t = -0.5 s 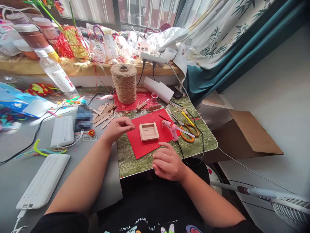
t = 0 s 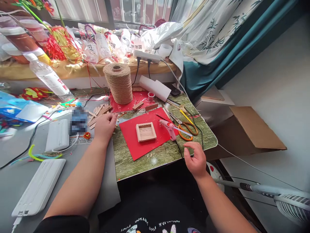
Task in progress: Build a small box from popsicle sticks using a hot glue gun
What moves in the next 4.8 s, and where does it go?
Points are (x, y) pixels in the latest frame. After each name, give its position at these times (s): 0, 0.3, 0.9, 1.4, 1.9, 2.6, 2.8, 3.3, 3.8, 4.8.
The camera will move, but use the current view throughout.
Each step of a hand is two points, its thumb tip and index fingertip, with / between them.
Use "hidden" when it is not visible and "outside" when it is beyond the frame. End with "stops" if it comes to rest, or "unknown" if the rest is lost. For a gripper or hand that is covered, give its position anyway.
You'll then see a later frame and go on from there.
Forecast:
square popsicle stick box: (146, 133) (146, 133) (146, 131) (143, 124) (144, 127) (144, 129) (145, 128) (144, 127) (140, 126) (146, 126)
left hand: (118, 116)/(116, 121) (137, 129)/(138, 119) (144, 143)/(143, 121) (138, 127)/(138, 120) (135, 127)/(134, 119) (135, 134)/(135, 123) (135, 134)/(135, 123) (135, 133)/(135, 119) (136, 133)/(135, 125) (140, 138)/(140, 123)
right hand: (186, 150)/(185, 146) (179, 144)/(180, 139) (155, 145)/(151, 133) (150, 132)/(155, 114) (150, 126)/(151, 118) (153, 134)/(152, 123) (153, 134)/(152, 123) (154, 133)/(153, 122) (151, 134)/(152, 122) (156, 135)/(153, 126)

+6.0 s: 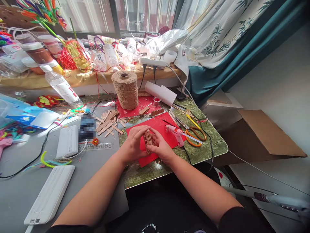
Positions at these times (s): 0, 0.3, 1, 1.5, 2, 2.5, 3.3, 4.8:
square popsicle stick box: (148, 140) (148, 142) (147, 140) (153, 136) (153, 141) stops
left hand: (151, 149)/(149, 129) (151, 148)/(149, 130) (150, 149)/(146, 125) (154, 155)/(153, 126) (150, 152)/(150, 127) (120, 120)/(120, 118) (123, 127)/(121, 120) (152, 150)/(152, 130)
right hand: (147, 147)/(149, 128) (146, 146)/(147, 130) (145, 143)/(148, 132) (147, 143)/(157, 125) (157, 145)/(159, 132) (155, 159)/(149, 156) (160, 150)/(157, 150) (162, 144)/(165, 143)

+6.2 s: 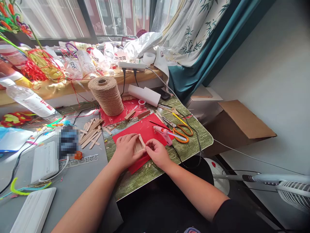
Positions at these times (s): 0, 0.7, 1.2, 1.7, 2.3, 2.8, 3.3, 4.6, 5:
pink hot glue gun: (163, 133) (164, 133) (163, 132) (159, 134) (154, 137) (154, 137) (158, 138) (162, 144) (162, 143)
right hand: (146, 147)/(146, 146) (169, 143)/(173, 132) (157, 138)/(155, 132) unknown

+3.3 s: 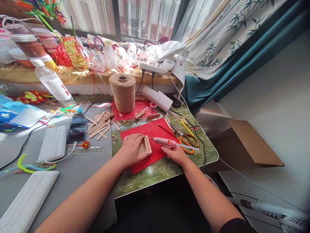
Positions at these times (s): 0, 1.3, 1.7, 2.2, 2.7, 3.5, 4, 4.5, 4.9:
pink hot glue gun: (166, 143) (168, 150) (169, 149) (170, 147) (170, 149) (173, 145) stops
left hand: (150, 153)/(147, 138) (150, 153)/(147, 138) (150, 153)/(148, 137) (150, 153)/(148, 136) (148, 147)/(145, 131) (151, 151)/(149, 134) (152, 152)/(150, 135) stops
right hand: (161, 149)/(155, 140) (168, 157)/(162, 154) (168, 156)/(163, 154) (168, 155)/(163, 151) (168, 158)/(159, 151) (170, 152)/(166, 150) (170, 152)/(169, 152) (170, 152)/(169, 151) (172, 153)/(163, 144)

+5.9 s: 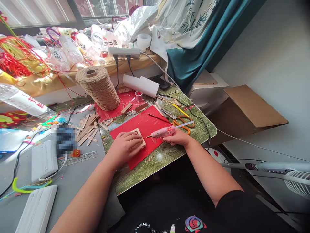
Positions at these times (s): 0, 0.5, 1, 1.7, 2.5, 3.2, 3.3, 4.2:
left hand: (142, 147)/(144, 143) (142, 147)/(144, 142) (145, 143)/(141, 127) (145, 143)/(140, 128) (144, 145)/(140, 129) (144, 146)/(140, 127) (144, 146)/(140, 127) (134, 151)/(133, 128)

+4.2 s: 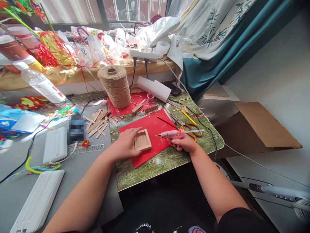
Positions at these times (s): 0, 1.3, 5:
pink hot glue gun: (173, 135) (175, 134) (166, 134)
wooden popsicle stick: (148, 138) (147, 140) (140, 147)
left hand: (141, 150)/(142, 128) (132, 134)/(128, 124) (138, 149)/(139, 127)
right hand: (171, 142)/(163, 135) (172, 141)/(164, 134) (160, 140)/(157, 136)

